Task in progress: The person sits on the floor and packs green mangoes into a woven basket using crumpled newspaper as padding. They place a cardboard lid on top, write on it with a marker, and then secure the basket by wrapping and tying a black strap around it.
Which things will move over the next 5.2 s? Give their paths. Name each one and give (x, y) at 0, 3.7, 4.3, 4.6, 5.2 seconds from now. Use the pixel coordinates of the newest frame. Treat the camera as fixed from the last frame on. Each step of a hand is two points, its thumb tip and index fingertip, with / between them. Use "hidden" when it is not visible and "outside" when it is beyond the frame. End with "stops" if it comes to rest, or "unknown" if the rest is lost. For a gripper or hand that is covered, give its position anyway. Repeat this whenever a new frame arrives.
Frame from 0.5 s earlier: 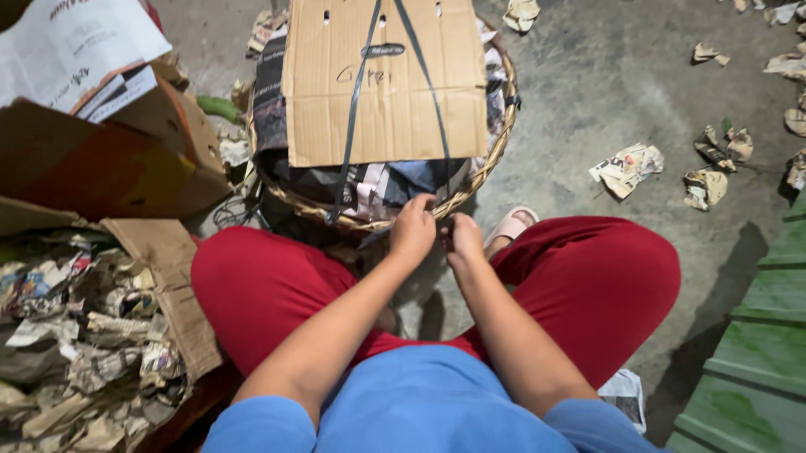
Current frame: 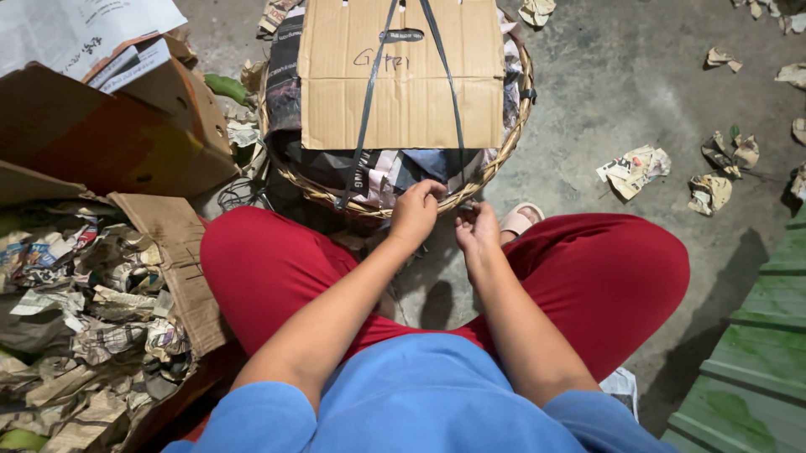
black plastic strap: (461, 182) outside outside (405, 78) (373, 87)
right hand: (476, 203)/(474, 204) outside (444, 193)/(442, 209) (457, 198)/(452, 217) (459, 195)/(460, 219)

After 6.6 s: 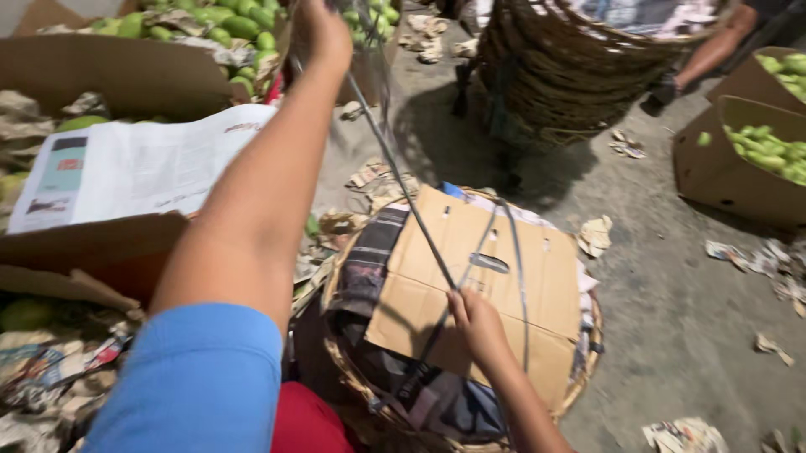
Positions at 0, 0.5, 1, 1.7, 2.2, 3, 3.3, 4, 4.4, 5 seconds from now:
black plastic strap: (416, 216) (436, 293) (430, 292) (366, 227) (363, 227) (363, 228) (359, 228) (359, 230) (347, 222) (348, 223)
left hand: (341, 23)/(331, 4) (344, 154)/(347, 145) (370, 221)/(369, 223) (365, 229)/(359, 226) (358, 237)/(354, 234) (355, 232)/(361, 225) (353, 236)/(359, 229) (360, 236)/(363, 238) (350, 236)/(357, 239) (362, 228)/(367, 235)
right hand: (451, 291)/(458, 307) (385, 220)/(388, 219) (378, 224)/(387, 228) (379, 230)/(382, 228) (378, 230)/(379, 228) (369, 236)/(377, 232) (375, 227)/(378, 227) (369, 222)/(371, 209) (361, 224)/(358, 214) (359, 218)/(359, 213)

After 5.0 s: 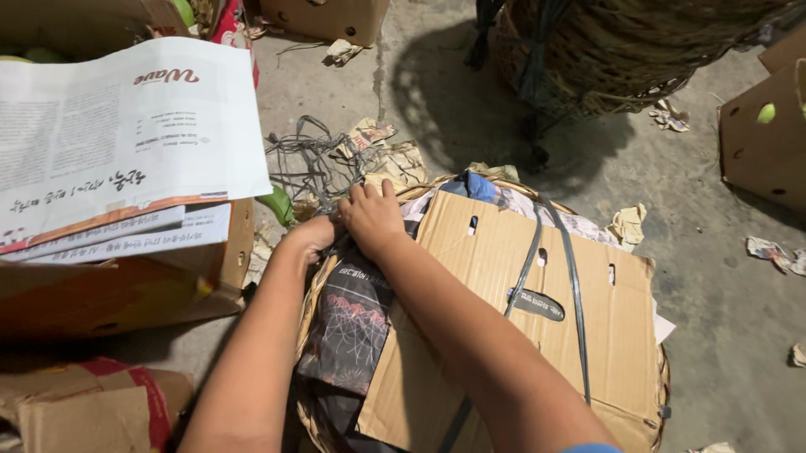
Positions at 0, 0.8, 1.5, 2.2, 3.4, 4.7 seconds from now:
black plastic strap: (336, 216) (336, 221) (334, 209) (335, 209) (352, 220) (356, 204)
left hand: (353, 220)/(359, 228) (354, 227)/(359, 230) (354, 224)/(358, 222) (357, 229)/(361, 223) (349, 211)/(354, 213) (355, 211)/(355, 207)
right hand: (350, 214)/(351, 208) (350, 213)/(350, 205) (357, 226)/(347, 219) (347, 220)/(345, 215) (368, 202)/(362, 202) (366, 188)/(360, 199)

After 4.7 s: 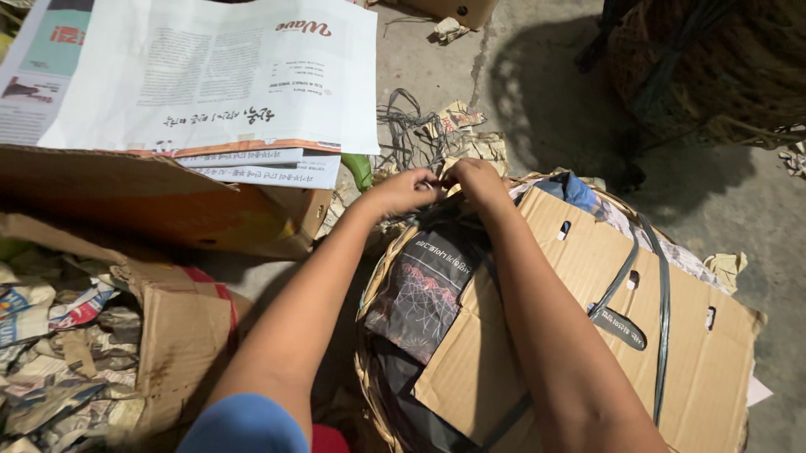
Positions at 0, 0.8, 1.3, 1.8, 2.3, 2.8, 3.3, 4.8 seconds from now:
black plastic strap: (441, 184) (482, 247) (517, 244) outside outside outside outside (792, 375)
left hand: (438, 191)/(436, 186) (497, 147)/(498, 139) (591, 282)/(581, 259) outside outside unknown
right hand: (457, 170)/(446, 179) (519, 123)/(469, 127) (724, 308)/(714, 294) outside outside outside outside outside

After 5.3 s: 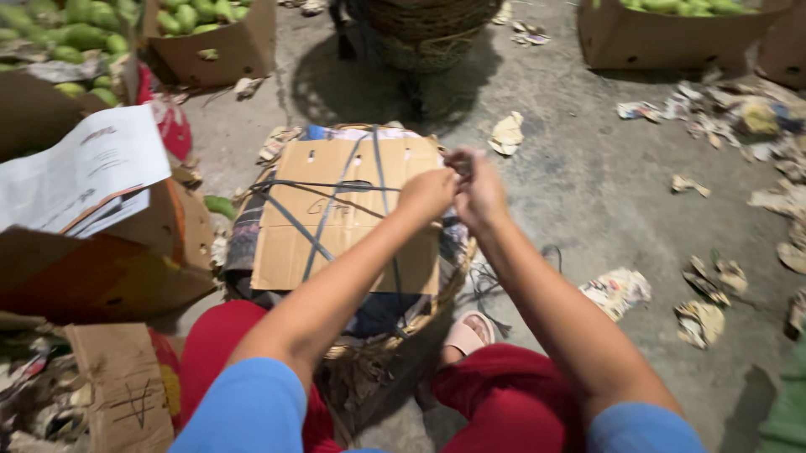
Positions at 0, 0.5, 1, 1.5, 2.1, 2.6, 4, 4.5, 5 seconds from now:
black plastic strap: (378, 189) (351, 176) (383, 182) (399, 189) (399, 194) (394, 190) stops
left hand: (455, 176)/(454, 182) (414, 165)/(415, 165) (460, 184)/(469, 176) (481, 208)/(479, 197) (484, 222)/(483, 207) (483, 220)/(479, 216) (471, 205)/(475, 202) (469, 216)/(471, 217) (476, 210)/(483, 200)
right hand: (479, 154)/(455, 158) (511, 116)/(499, 135) (541, 156)/(535, 165) (536, 191)/(533, 196) (530, 194)/(524, 197) (494, 218)/(488, 212) (483, 226)/(478, 216) stops

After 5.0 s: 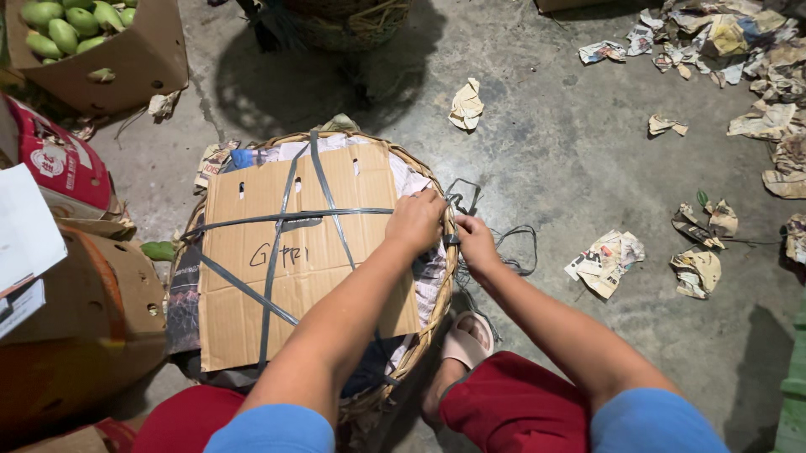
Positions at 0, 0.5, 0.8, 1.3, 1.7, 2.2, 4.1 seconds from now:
black plastic strap: (335, 211) (336, 213) (338, 213) (338, 212) (365, 204) (381, 207) (195, 286)
left hand: (436, 221)/(442, 209) (437, 214)/(439, 208) (439, 216)/(441, 208) (433, 213)/(438, 209) (432, 203)/(438, 191) (503, 209)/(506, 189) (40, 263)/(59, 281)
right hand: (451, 226)/(445, 223) (461, 221)/(458, 224) (478, 228)/(477, 227) (490, 233)/(487, 234) (614, 220)/(620, 227) (575, 188)/(570, 199) outside

